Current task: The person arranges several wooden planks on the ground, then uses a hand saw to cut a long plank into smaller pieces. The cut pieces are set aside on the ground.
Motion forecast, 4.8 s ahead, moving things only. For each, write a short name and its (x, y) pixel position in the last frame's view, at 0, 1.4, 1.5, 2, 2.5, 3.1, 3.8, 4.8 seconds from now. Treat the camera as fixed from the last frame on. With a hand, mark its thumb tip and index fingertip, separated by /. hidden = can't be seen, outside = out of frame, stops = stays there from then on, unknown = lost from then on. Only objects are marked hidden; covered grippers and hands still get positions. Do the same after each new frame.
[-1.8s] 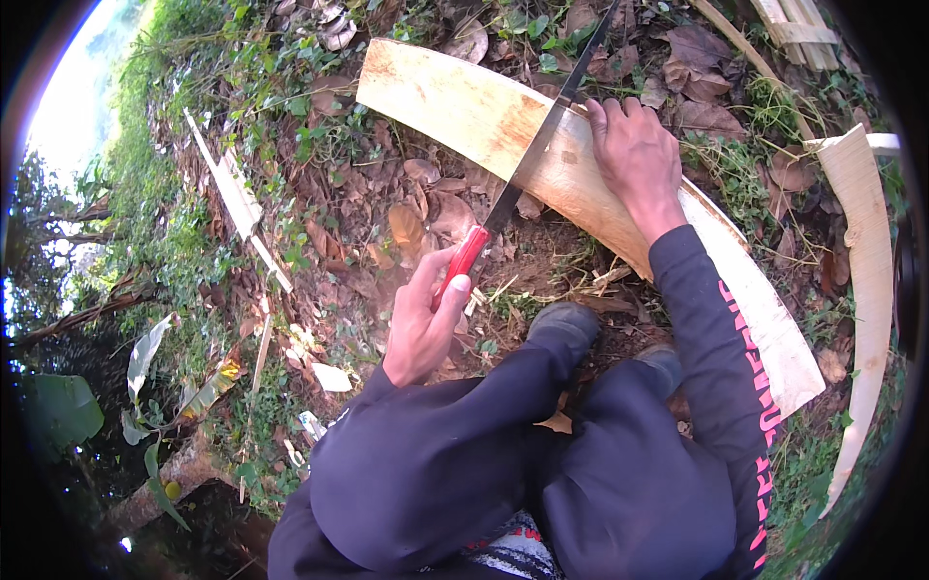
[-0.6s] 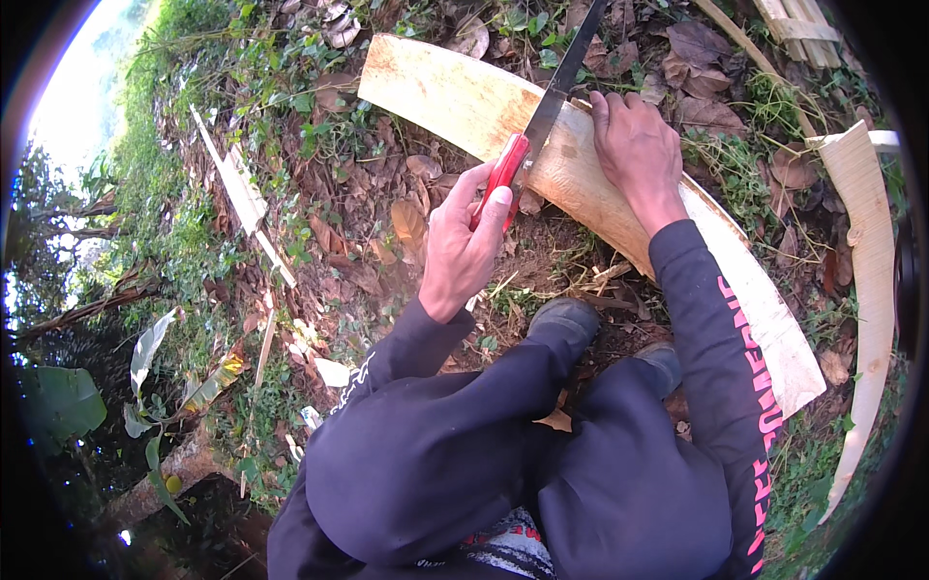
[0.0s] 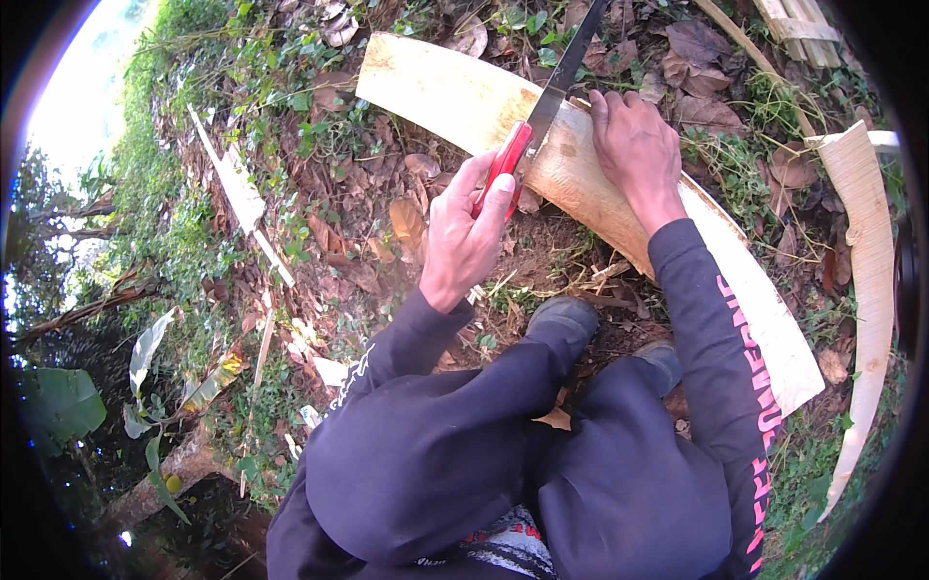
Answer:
hand saw with red handle: (549, 104) (532, 121) (536, 101) (547, 112) (548, 115) (536, 155) (532, 151) (534, 139)
long pale wooden plank: (631, 216) (632, 211) (632, 212) (633, 217) (633, 220) (633, 222) (628, 242) (628, 237)
left hand: (506, 183)/(505, 158) (482, 218)/(480, 182) (487, 201)/(487, 167) (504, 201)/(501, 168) (510, 203)/(503, 169) (480, 261)/(479, 232) (483, 258)/(480, 216) (491, 238)/(486, 196)
right hand: (598, 94)/(612, 109) (607, 91)/(617, 107) (608, 94)/(619, 111) (608, 95)/(619, 114) (607, 98)/(619, 116) (608, 103)/(622, 125) (602, 117)/(616, 134) (600, 112)/(614, 129)

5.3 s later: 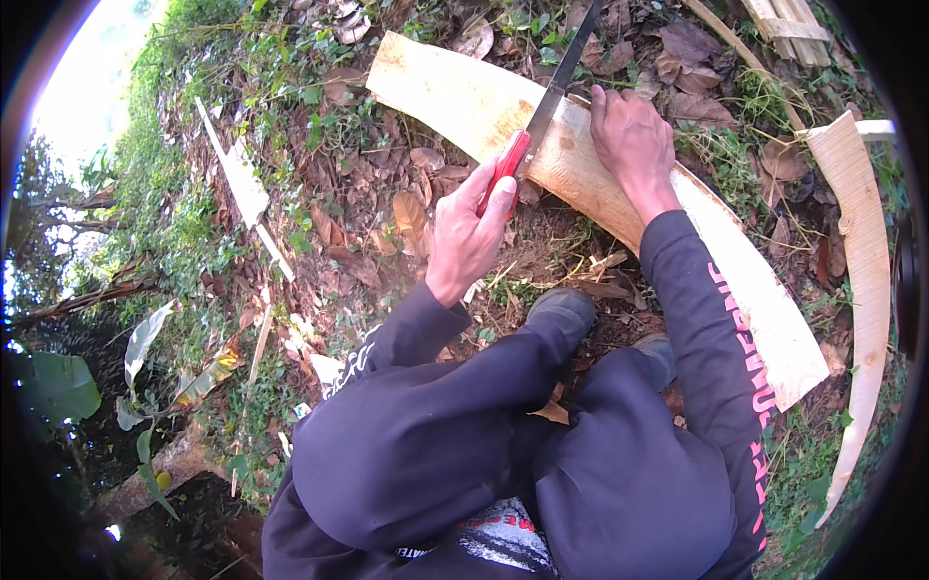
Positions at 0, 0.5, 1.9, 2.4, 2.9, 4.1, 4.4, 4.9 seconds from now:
hand saw with red handle: (549, 104) (520, 171) (354, 225) stops
long pale wooden plank: (626, 207) (615, 198) (622, 282) (626, 260) (700, 258) (606, 266) (600, 258) (539, 259)
short tan wooden board: (453, 96) (453, 96) (453, 96) (444, 192) (356, 323) stops
left hand: (508, 184)/(505, 155) (462, 281)/(459, 242) (445, 240)/(425, 215) (462, 206)/(441, 177) (507, 220)/(517, 194) (532, 282)/(554, 251) (549, 297)/(573, 269) (495, 272)/(509, 243)
right hand: (596, 91)/(611, 110) (585, 98)/(605, 120) (706, 382)/(726, 390) (742, 424)/(755, 434) (770, 492)/(775, 502) (766, 420)/(761, 442) (750, 397)/(747, 419) (714, 345)/(737, 306)

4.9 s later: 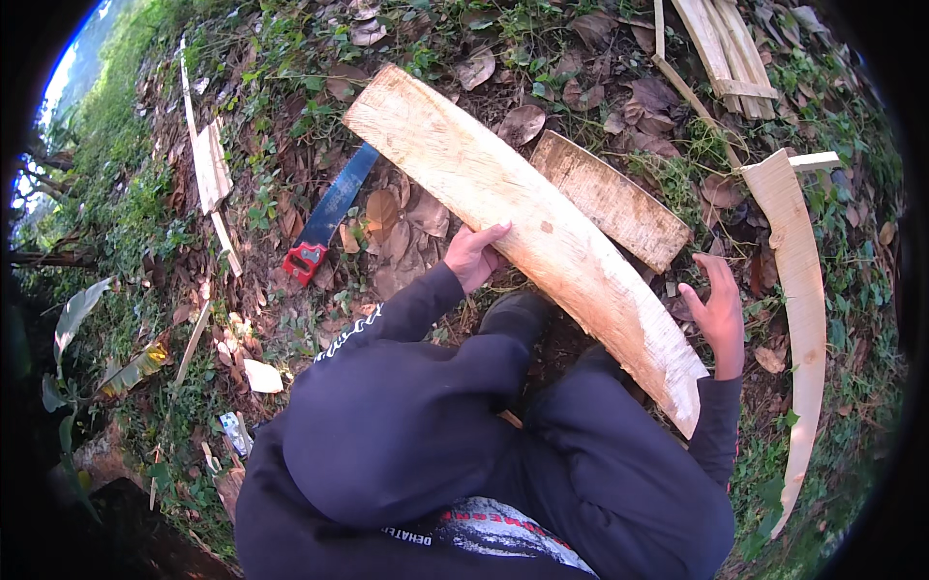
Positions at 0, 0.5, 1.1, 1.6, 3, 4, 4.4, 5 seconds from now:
long pale wooden plank: (534, 223) (518, 222) (532, 223) (550, 229) (533, 277) (526, 293) stops
thick wooden block with a slot: (611, 200) (601, 193) (720, 298) (732, 299) (718, 216) stops
left hand: (504, 223)/(511, 208) (481, 220)/(489, 204) (487, 206)/(493, 194) (501, 209)/(505, 196) (483, 257)/(475, 266) (563, 148)/(564, 144) (563, 142)/(564, 138) (518, 142)/(523, 145)
right hand: (682, 288)/(696, 254) (653, 261)/(668, 192) (742, 357)/(766, 310) (752, 360)/(784, 309) (712, 258)/(722, 243) (609, 175)/(613, 171) (611, 176)/(615, 172) (607, 169)/(608, 166)

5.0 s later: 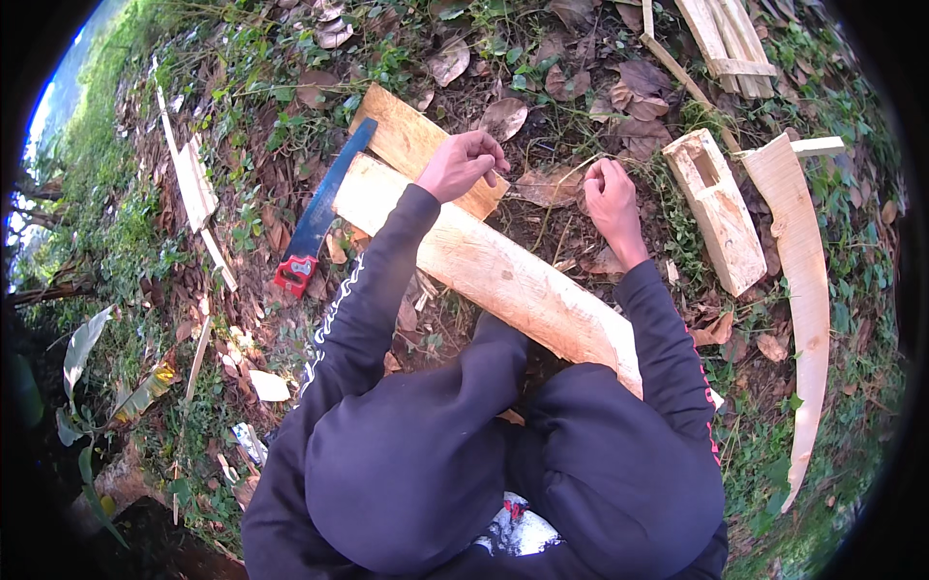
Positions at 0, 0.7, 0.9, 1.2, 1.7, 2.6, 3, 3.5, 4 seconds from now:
bunch of small nails: (502, 178) (498, 149) (496, 141) (494, 128) (531, 188) (645, 282) (692, 329) (640, 343) (596, 353)
left hand: (491, 160)/(497, 163) (542, 141)/(533, 138) (543, 136)/(536, 135) (499, 115)/(512, 121) (512, 162)/(526, 161) (639, 298)/(642, 299) (711, 353)/(709, 339) (684, 320)/(685, 309) (559, 176)/(562, 168)
right hand: (593, 180)/(594, 176) (572, 163)/(577, 160) (570, 161)/(577, 160) (561, 164)/(576, 167) (573, 167)/(578, 174) (691, 323)/(687, 329) (673, 303)/(661, 300) (670, 296)/(661, 302) (599, 335)/(594, 342)

